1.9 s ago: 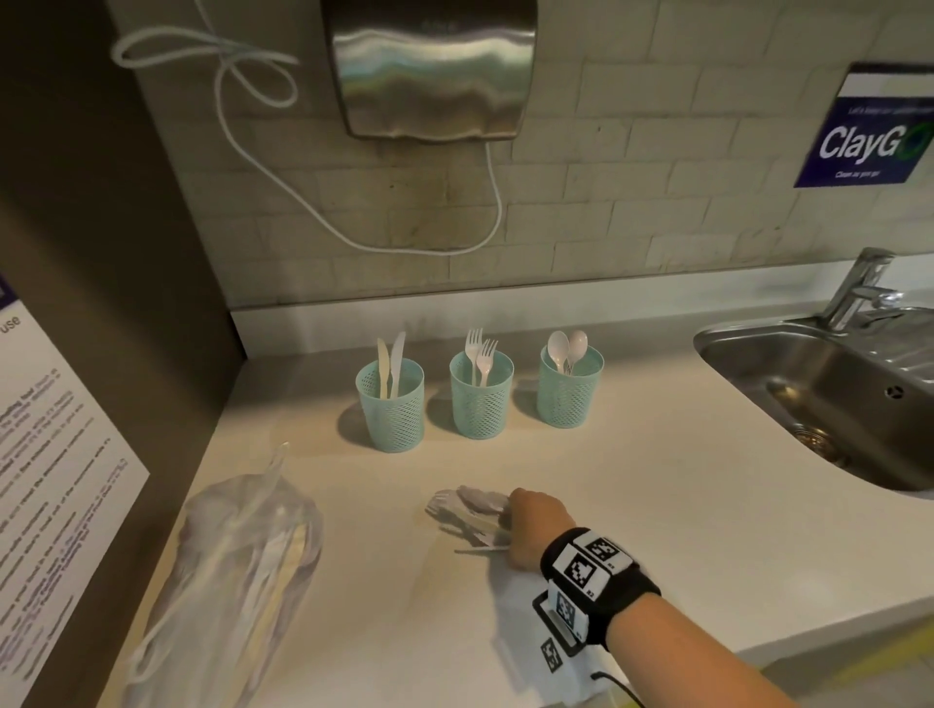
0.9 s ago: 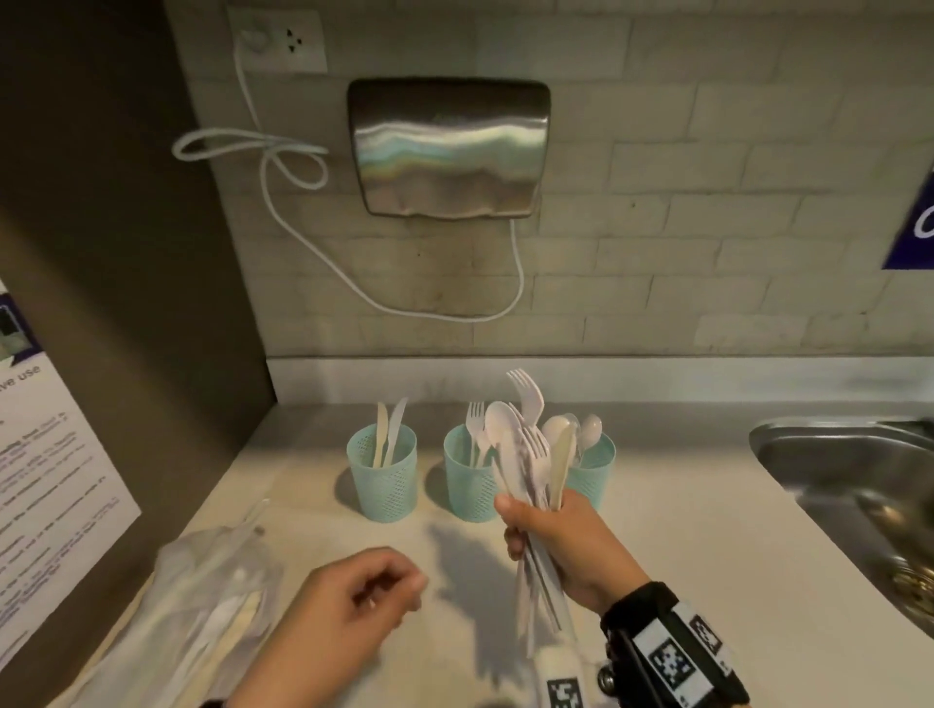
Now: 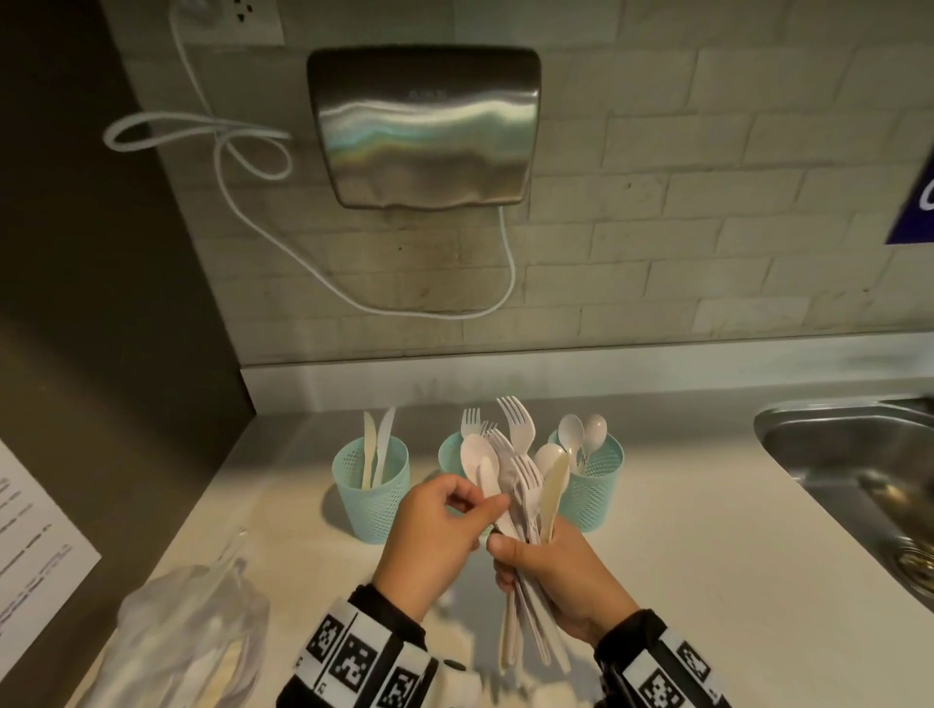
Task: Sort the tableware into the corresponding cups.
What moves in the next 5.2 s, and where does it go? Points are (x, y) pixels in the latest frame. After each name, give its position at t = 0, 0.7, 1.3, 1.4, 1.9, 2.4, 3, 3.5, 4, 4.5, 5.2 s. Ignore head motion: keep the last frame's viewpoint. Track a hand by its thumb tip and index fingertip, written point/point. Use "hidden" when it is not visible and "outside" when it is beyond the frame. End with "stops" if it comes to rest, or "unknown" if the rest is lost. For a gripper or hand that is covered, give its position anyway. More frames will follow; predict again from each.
bunch of white plastic cutlery: (521, 504) (545, 497) (541, 500) (541, 500) (550, 485) (554, 472) (560, 472) (557, 475) (558, 475) (561, 482) (605, 473)
pair of plastic knives: hidden (443, 457) (531, 495) (515, 482) (357, 404) (365, 392) (384, 428) (397, 452) stops
few white plastic forks: hidden hidden hidden hidden hidden hidden hidden hidden hidden (520, 445) (480, 405)
left hand: (506, 496)/(481, 505) (439, 420)/(440, 436) (545, 503)/(527, 521) (529, 489)/(517, 506) (368, 395)/(365, 390) (365, 357)/(380, 389) (437, 399)/(430, 393) (580, 487)/(544, 479) (558, 469)/(554, 449) (532, 450)/(538, 435) (484, 406)/(491, 404)
right hand: (480, 548)/(477, 513) (513, 505)/(518, 506) (518, 515)/(521, 495) (512, 522)/(521, 500) (523, 498)/(525, 498) (525, 491)/(532, 501) (530, 480)/(530, 507) (522, 501)/(518, 482) (531, 498)/(525, 495) (561, 466)/(529, 461) (605, 467)/(580, 476)

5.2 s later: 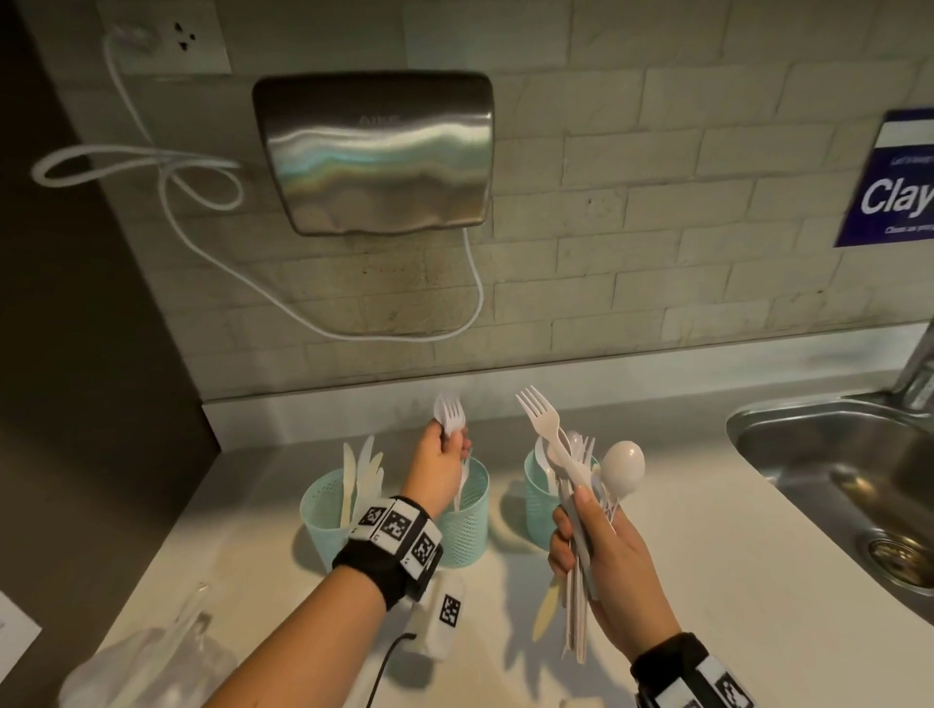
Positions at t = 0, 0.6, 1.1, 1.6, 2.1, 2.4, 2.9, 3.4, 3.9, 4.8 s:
bunch of white plastic cutlery: (581, 496) (567, 492) (566, 497) (567, 494) (579, 491) (585, 494) (624, 490) (660, 494) (670, 486) (562, 502)
few white plastic forks: (452, 431) (456, 451) (460, 467) (460, 467) (460, 467) (460, 467) (460, 467) (460, 467) (460, 467) hidden
pair of white plastic spoons: hidden hidden hidden (508, 437) (537, 477) (551, 484) (589, 481) (551, 374) (573, 446) hidden
left hand: (457, 431)/(464, 428) (529, 453)/(517, 458) (562, 497)/(544, 487) (508, 466)/(506, 462) (569, 535)/(542, 520) (564, 525)/(549, 507) (596, 519)/(593, 540) (556, 396)/(568, 392) (604, 449)/(578, 424) (470, 373)/(473, 378)
right hand: (580, 492)/(556, 502) (567, 481)/(541, 495) (568, 483)/(535, 504) (568, 481)/(533, 497) (569, 481)/(547, 460) (577, 484)/(556, 461) (614, 485)/(591, 463) (655, 480)/(629, 473) (668, 473)/(637, 464) (557, 487)/(530, 505)

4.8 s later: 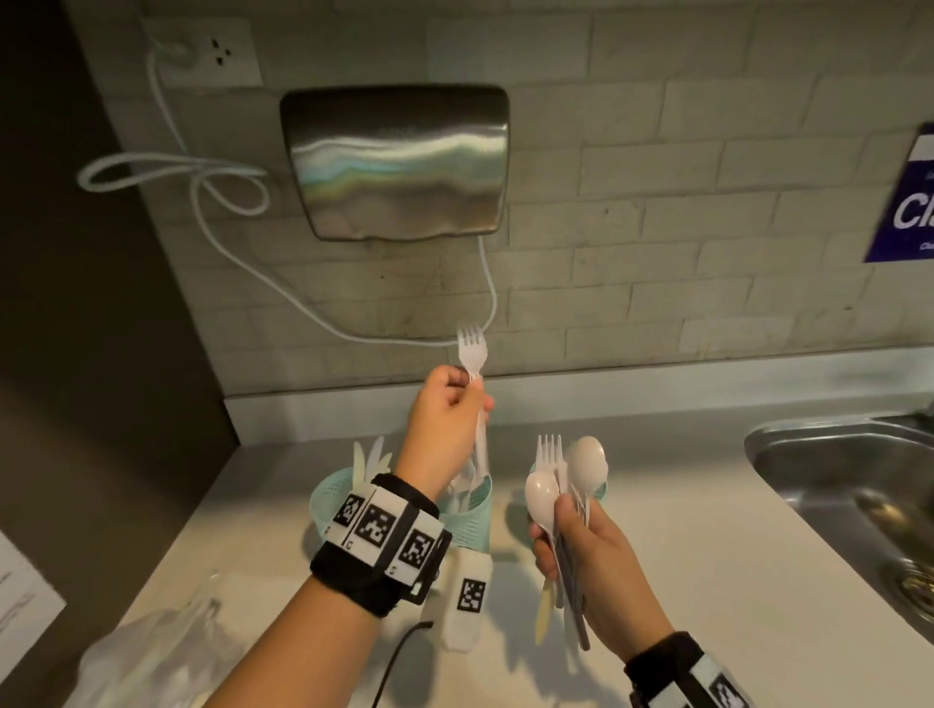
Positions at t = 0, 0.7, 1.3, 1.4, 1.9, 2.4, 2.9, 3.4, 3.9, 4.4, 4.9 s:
bunch of white plastic cutlery: (563, 511) (530, 521) (571, 506) (577, 503) (568, 501) (555, 499) (552, 495) (586, 477) (576, 440) (462, 405) (441, 447)
pair of white plastic forks: (474, 372) (474, 405) (457, 421) (466, 435) (471, 466) (473, 479) stops
cream and white plastic knives: hidden hidden hidden hidden hidden hidden (517, 575) (523, 560) (408, 441) (288, 408) (350, 458)
left hand: (477, 379)/(479, 384) (483, 399)/(487, 404) (463, 423)/(477, 430) (475, 439)/(481, 439) (488, 477)/(464, 451) (541, 509)/(525, 504) (537, 528)/(556, 541) (549, 553)/(564, 516) (400, 479)/(418, 483) (294, 422)/(314, 412) (353, 472)/(356, 475)
right hand: (558, 495)/(532, 512) (525, 500)/(501, 529) (575, 480)/(540, 491) (582, 479)/(546, 477) (572, 476)/(534, 491) (552, 480)/(519, 476) (552, 475)/(514, 482) (586, 463)/(542, 474) (582, 413)/(565, 437) (457, 401)/(437, 392) (426, 467)/(427, 452)

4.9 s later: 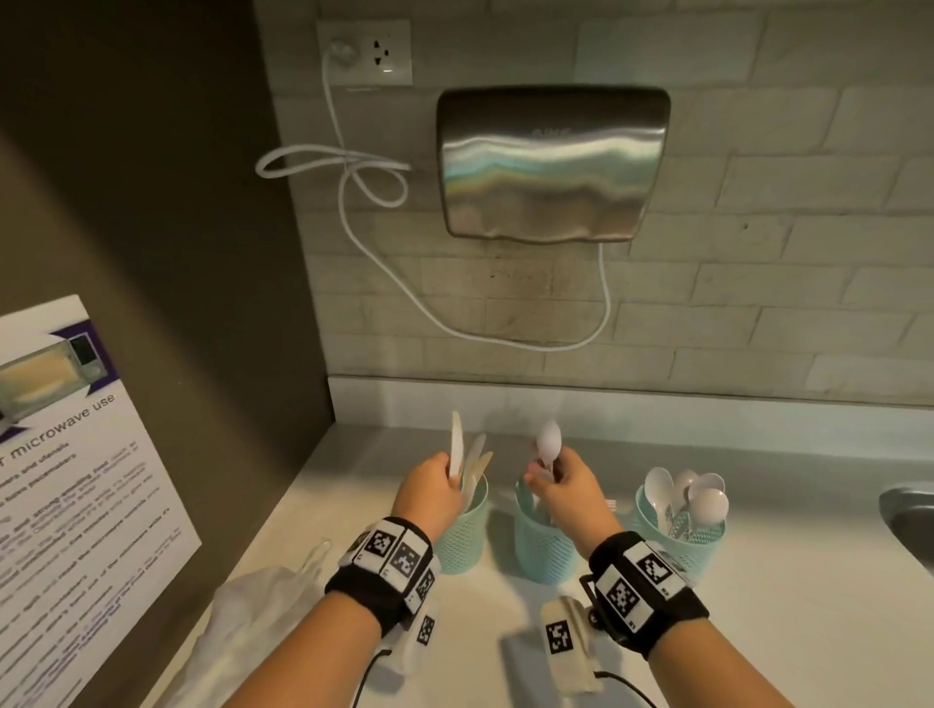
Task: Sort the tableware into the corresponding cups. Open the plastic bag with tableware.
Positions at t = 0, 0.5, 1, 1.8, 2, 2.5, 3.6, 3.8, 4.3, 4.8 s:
bunch of white plastic cutlery: (550, 455) (535, 470) hidden hidden hidden hidden hidden hidden hidden hidden
clear plastic bag: (241, 620) (241, 620) outside (452, 681) outside outside (569, 694) (566, 693) (556, 681) (546, 690)
cream and white plastic knives: (457, 453) (476, 470) stops
left hand: (459, 467)/(459, 469) (444, 468)/(439, 443) (246, 642)/(226, 639) (456, 571)/(466, 562) (538, 609)/(567, 602) (563, 611)/(561, 620) (528, 557)/(498, 535) (550, 585)/(523, 597) (504, 581)/(495, 587) (519, 554)/(514, 552)
right hand: (530, 473)/(531, 458) (511, 452)/(514, 411) (270, 635)/(268, 600) (486, 597)/(487, 593) (580, 643)/(580, 626) (618, 688)/(604, 659) (626, 603)/(637, 545) (633, 625)/(610, 608) (647, 638)/(629, 607) (585, 664)/(577, 609)

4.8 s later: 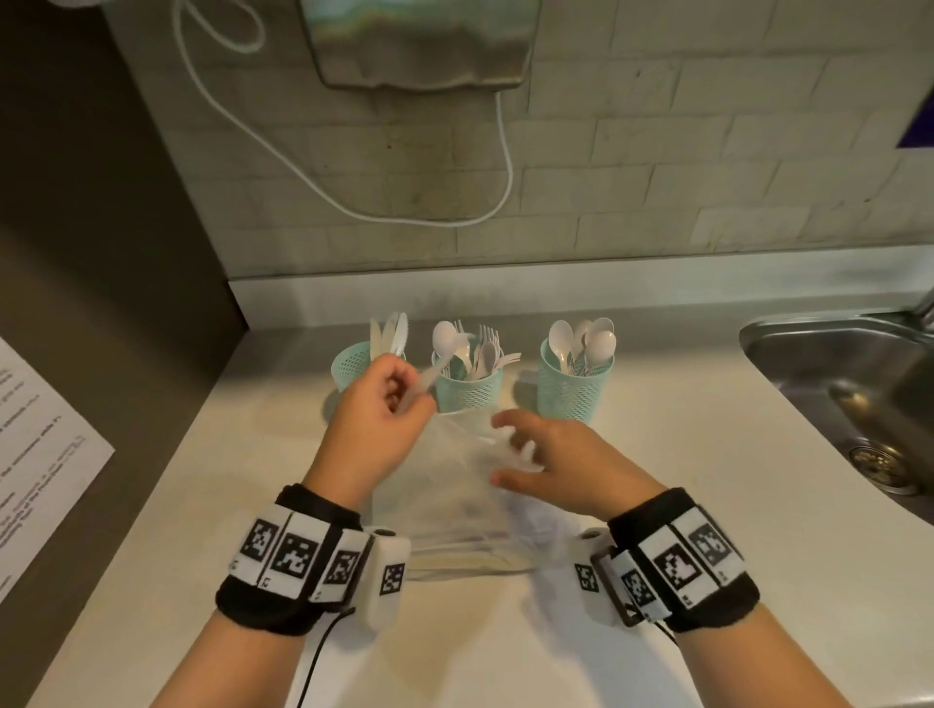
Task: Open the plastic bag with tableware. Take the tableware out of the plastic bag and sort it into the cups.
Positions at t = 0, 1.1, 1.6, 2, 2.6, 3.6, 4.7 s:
clear plastic bag: (464, 499) (482, 502) (482, 512) (485, 504) (491, 500) (500, 513) (508, 503)
pile of mixed plastic cutlery: hidden (489, 483) (489, 483) (489, 483) (489, 483) (519, 519) (522, 493)
left hand: (429, 396)/(423, 392) (432, 495)/(416, 483) (437, 532)/(426, 454) (460, 527)/(464, 455) (469, 493)/(473, 471) (507, 569)/(508, 506) (506, 501)/(493, 502)
right hand: (492, 472)/(486, 436) (543, 485)/(540, 431) (537, 508)/(530, 442) (542, 509)/(524, 411) (542, 465)/(527, 411) (552, 568)/(531, 487) (550, 493)/(548, 459)

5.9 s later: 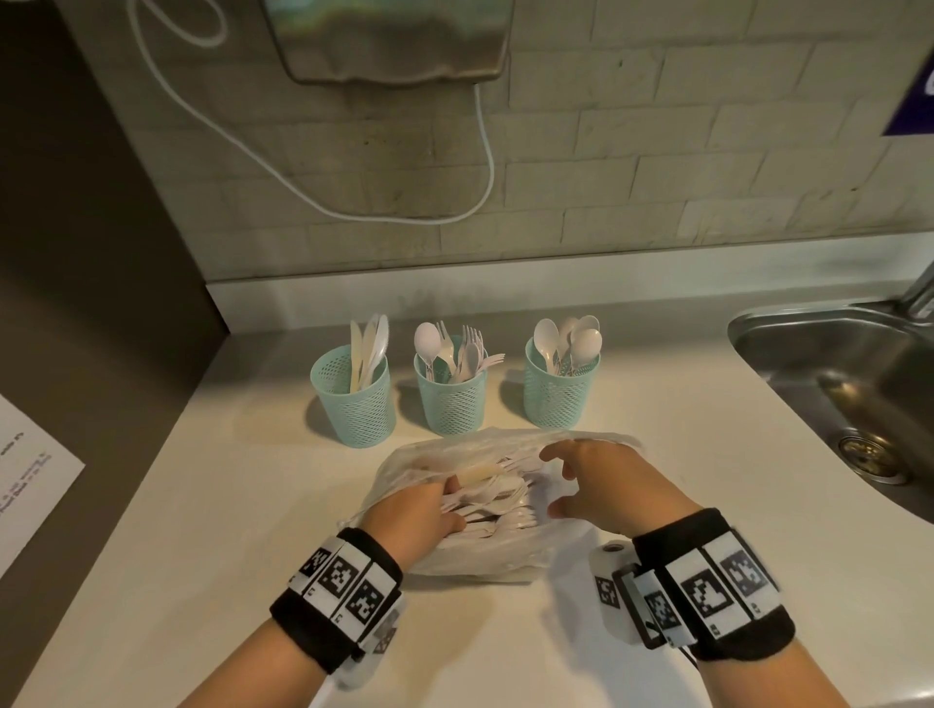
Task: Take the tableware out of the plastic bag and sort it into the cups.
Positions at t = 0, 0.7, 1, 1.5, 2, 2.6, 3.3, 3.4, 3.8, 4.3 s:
clear plastic bag: (493, 507) (494, 505) (494, 504) (502, 508) (507, 511) (512, 512) (515, 510) stops
pile of mixed plastic cutlery: (492, 501) (490, 489) (494, 488) (508, 513) (514, 513) (509, 511) (513, 507) (514, 508) (521, 511) (521, 511)
left hand: (465, 511)/(458, 487) (462, 470)/(466, 455) (473, 476)/(466, 490) (500, 560)/(496, 506) (505, 563)/(498, 512) (489, 542)/(494, 516) (496, 497)/(499, 482) (493, 496)/(498, 468) (505, 538)/(505, 507) (519, 550)/(525, 499)
right hand: (542, 503)/(533, 446) (543, 502)/(535, 449) (543, 500)/(534, 448) (554, 532)/(541, 485) (556, 542)/(554, 522) (582, 543)/(577, 539) (587, 547)/(575, 543) (588, 548)/(576, 543) (592, 539)/(580, 538) (595, 537)/(582, 537)

